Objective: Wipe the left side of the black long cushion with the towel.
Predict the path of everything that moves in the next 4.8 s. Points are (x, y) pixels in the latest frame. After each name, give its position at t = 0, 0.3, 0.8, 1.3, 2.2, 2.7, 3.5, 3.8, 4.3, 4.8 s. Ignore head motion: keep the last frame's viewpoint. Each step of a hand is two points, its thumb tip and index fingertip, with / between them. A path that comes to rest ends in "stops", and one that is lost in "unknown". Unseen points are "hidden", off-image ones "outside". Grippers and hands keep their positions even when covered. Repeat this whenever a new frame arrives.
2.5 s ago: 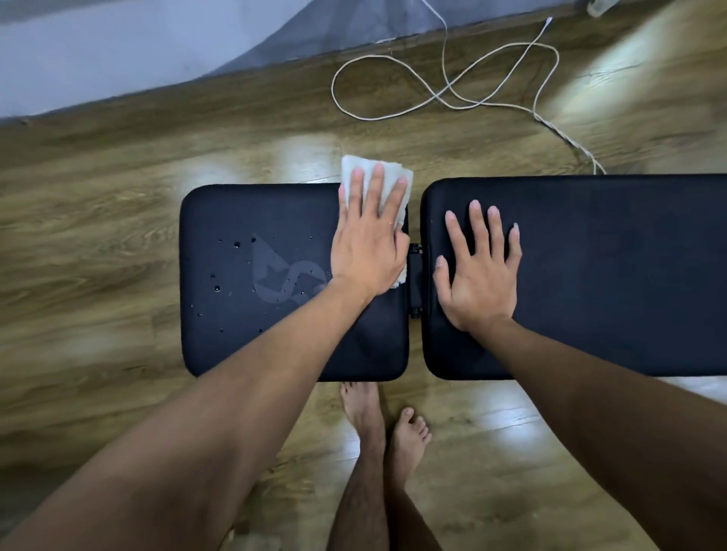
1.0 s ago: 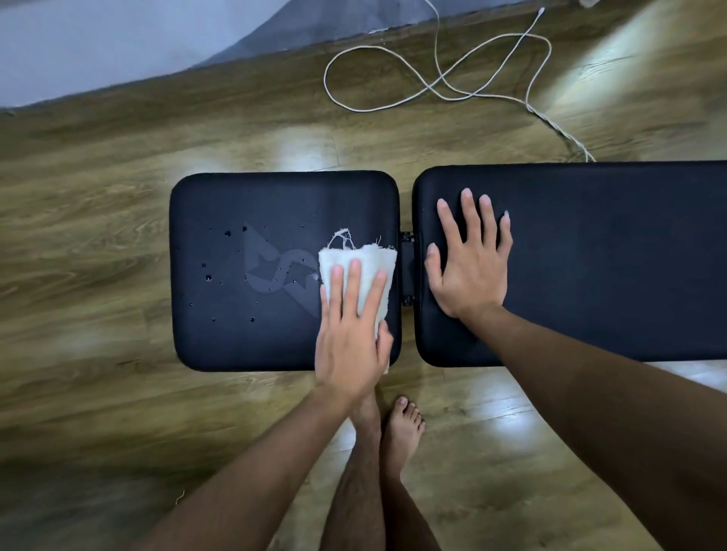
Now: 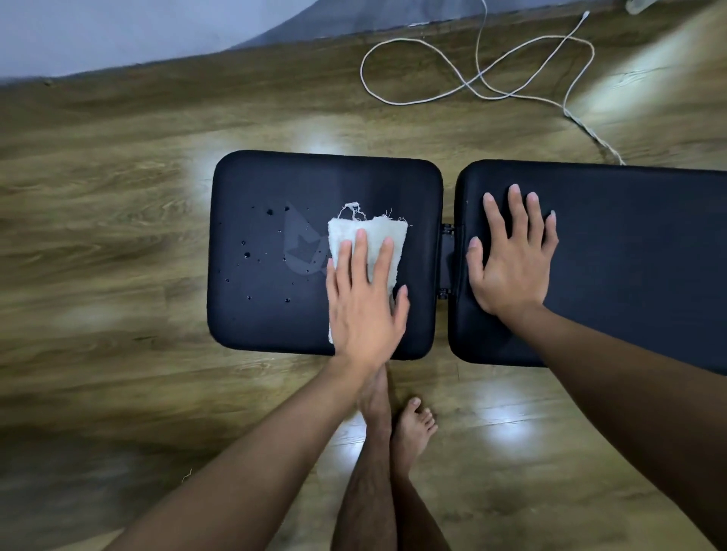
white towel: (365, 278) (369, 269) (340, 263) (335, 261) (316, 279) (317, 276) (292, 295) (277, 213) (269, 286) (249, 216)
left hand: (395, 288)/(382, 245) (377, 270)/(378, 231) (342, 253)/(311, 214) (363, 257)/(347, 212) (339, 277)/(332, 233) (341, 271)/(332, 227) (313, 302)/(304, 258) (294, 204)/(278, 161) (286, 283)/(273, 242) (264, 206)/(247, 165)
right hand: (481, 238)/(497, 196) (480, 238)/(497, 197) (480, 237)/(497, 196) (479, 238)/(497, 196) (449, 248)/(472, 205) (379, 238)/(387, 197) stops

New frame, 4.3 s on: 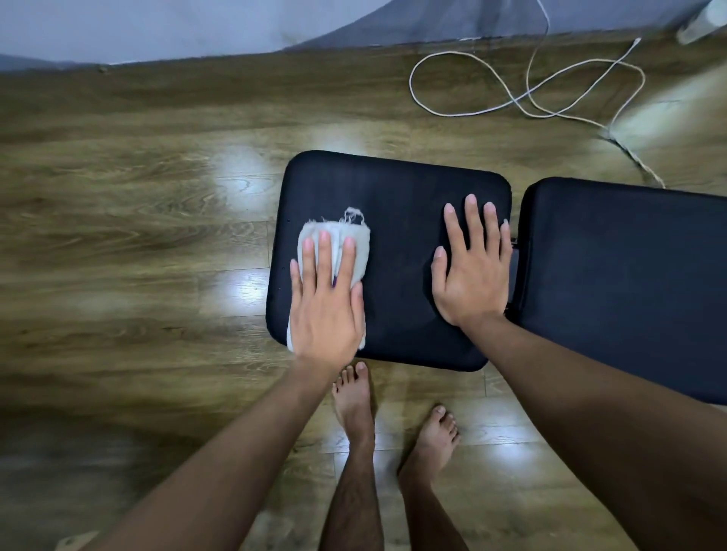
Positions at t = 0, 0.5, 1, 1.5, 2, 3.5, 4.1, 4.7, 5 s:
white towel: (329, 286) (316, 216) (301, 295) (302, 191) (307, 316) (381, 210) (382, 295) stops
left hand: (349, 284)/(340, 243) (335, 207)/(322, 165) (321, 295)/(309, 254) (319, 178)/(309, 138) (329, 315)/(317, 275) (401, 212)/(393, 168) (332, 241)/(327, 199) (329, 251)/(330, 205) (336, 253)/(334, 206)
right hand: (445, 248)/(458, 207) (445, 247)/(459, 206) (446, 247)/(459, 206) (445, 247)/(458, 206) (445, 246)/(459, 206) (451, 246)/(460, 206) (451, 246)/(459, 207) (435, 254)/(450, 217) (354, 307)/(369, 261)

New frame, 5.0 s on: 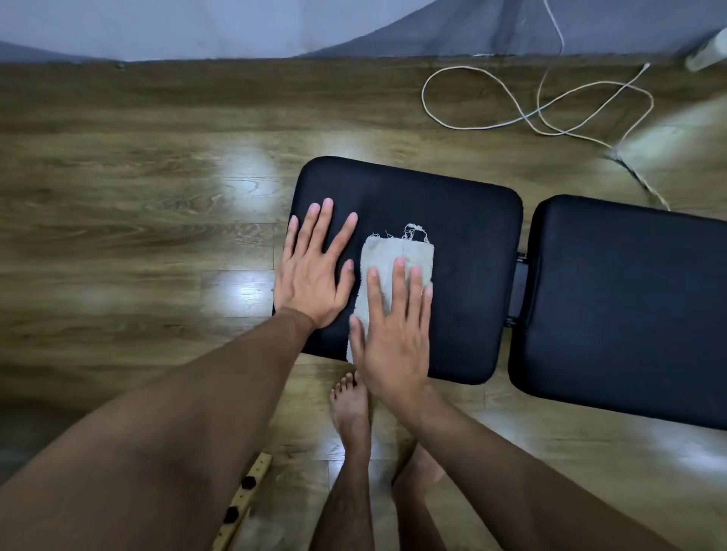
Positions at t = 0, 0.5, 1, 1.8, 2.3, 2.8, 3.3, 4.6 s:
white towel: (393, 300) (418, 207) (431, 264) (459, 313) (493, 238) (491, 262) (491, 315) (571, 305)
left hand: (346, 258)/(347, 212) (348, 259)/(346, 213) (346, 259)/(346, 211) (346, 258)/(345, 212) (433, 212)/(428, 168) (448, 233)/(452, 199) (446, 237)/(453, 198) (499, 249)/(501, 203)
right hand: (362, 313)/(379, 268) (404, 223)/(406, 177) (422, 281)/(412, 234) (438, 320)/(441, 281) (477, 264)/(482, 215) (479, 279)/(480, 228) (487, 342)/(484, 283) (558, 320)/(570, 277)

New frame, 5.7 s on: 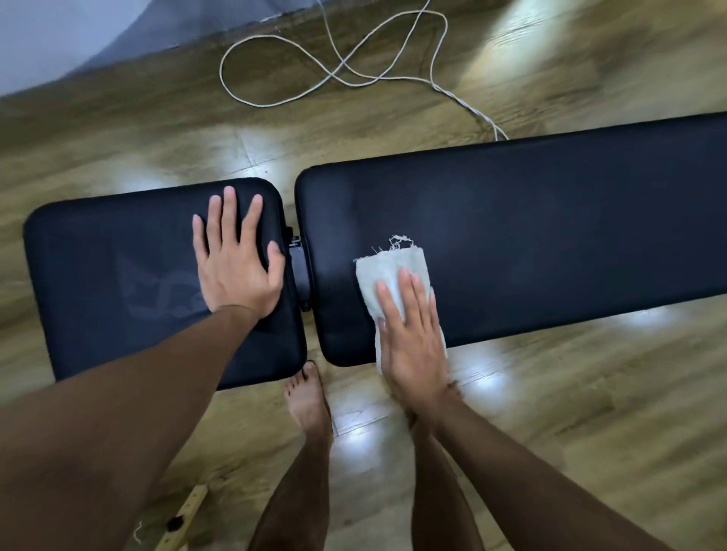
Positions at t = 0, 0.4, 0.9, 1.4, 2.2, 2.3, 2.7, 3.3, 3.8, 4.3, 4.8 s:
white towel: (400, 308) (418, 170) (447, 290) (462, 184) (492, 166) (500, 196) (520, 275) (532, 210) (558, 249) (577, 203) (590, 231)
left hand: (265, 241)/(248, 196) (264, 242)/(247, 196) (345, 239)/(322, 198) (397, 225)/(379, 180) (397, 226)/(379, 180) (396, 226)/(379, 180) (397, 224)/(379, 180) (400, 226)/(380, 180) (501, 203)/(488, 162) stops
right hand: (385, 312)/(382, 276) (404, 176)/(400, 137) (434, 305)/(429, 268) (451, 203)/(453, 163) (479, 177)/(482, 139) (486, 208)/(489, 169) (505, 286)/(503, 251) (519, 220)/(522, 182) (546, 248)/(548, 212) (563, 215)/(569, 177) (576, 233)/(580, 197)

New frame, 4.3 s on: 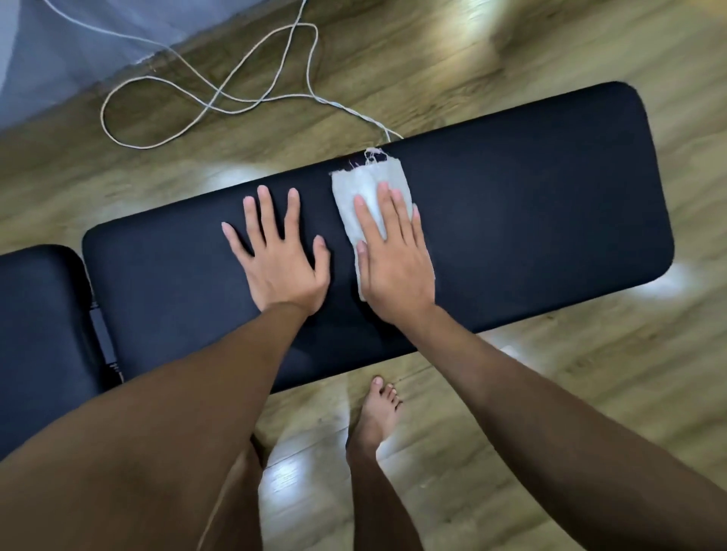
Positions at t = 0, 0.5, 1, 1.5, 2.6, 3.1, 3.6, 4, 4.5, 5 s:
white towel: (382, 226) (403, 255) (405, 251) (395, 211) (460, 159) (501, 271) (496, 167) (535, 243) (543, 159) (556, 213)
left hand: (313, 239)/(286, 194) (313, 238)/(284, 193) (315, 238)/(285, 192) (315, 238)/(285, 194) (390, 216)/(363, 178) stops
right hand: (366, 241)/(368, 199) (384, 259)/(386, 219) (390, 266)/(394, 225) (380, 218)/(381, 176) (443, 163)/(442, 121) (482, 277)/(476, 237) (481, 182)/(478, 138) (519, 254)/(514, 215) (528, 184)/(529, 140) (540, 223)/(536, 182)

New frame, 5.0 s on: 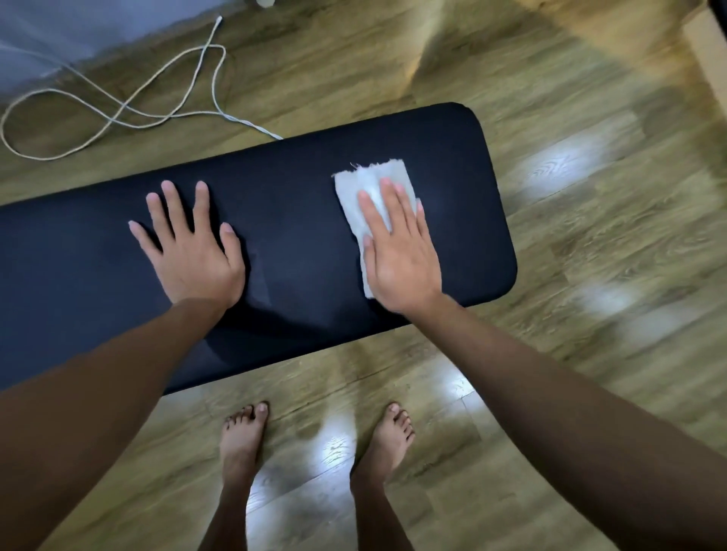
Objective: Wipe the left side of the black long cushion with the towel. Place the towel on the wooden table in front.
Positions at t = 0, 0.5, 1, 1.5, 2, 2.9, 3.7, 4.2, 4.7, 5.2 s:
white towel: (385, 227) (448, 254) (423, 131) (472, 235) (469, 229) (483, 235) hidden hidden hidden hidden
left hand: (219, 226)/(191, 186) (352, 185)/(338, 145) (353, 186)/(336, 145) (352, 188)/(336, 144) (353, 190)/(338, 146) (453, 226)/(496, 217) unknown
right hand: (372, 236)/(369, 196) (430, 263)/(433, 225) (408, 134)/(410, 95) (453, 245)/(458, 204) (464, 254)/(516, 220) (473, 283)/(484, 255) unknown

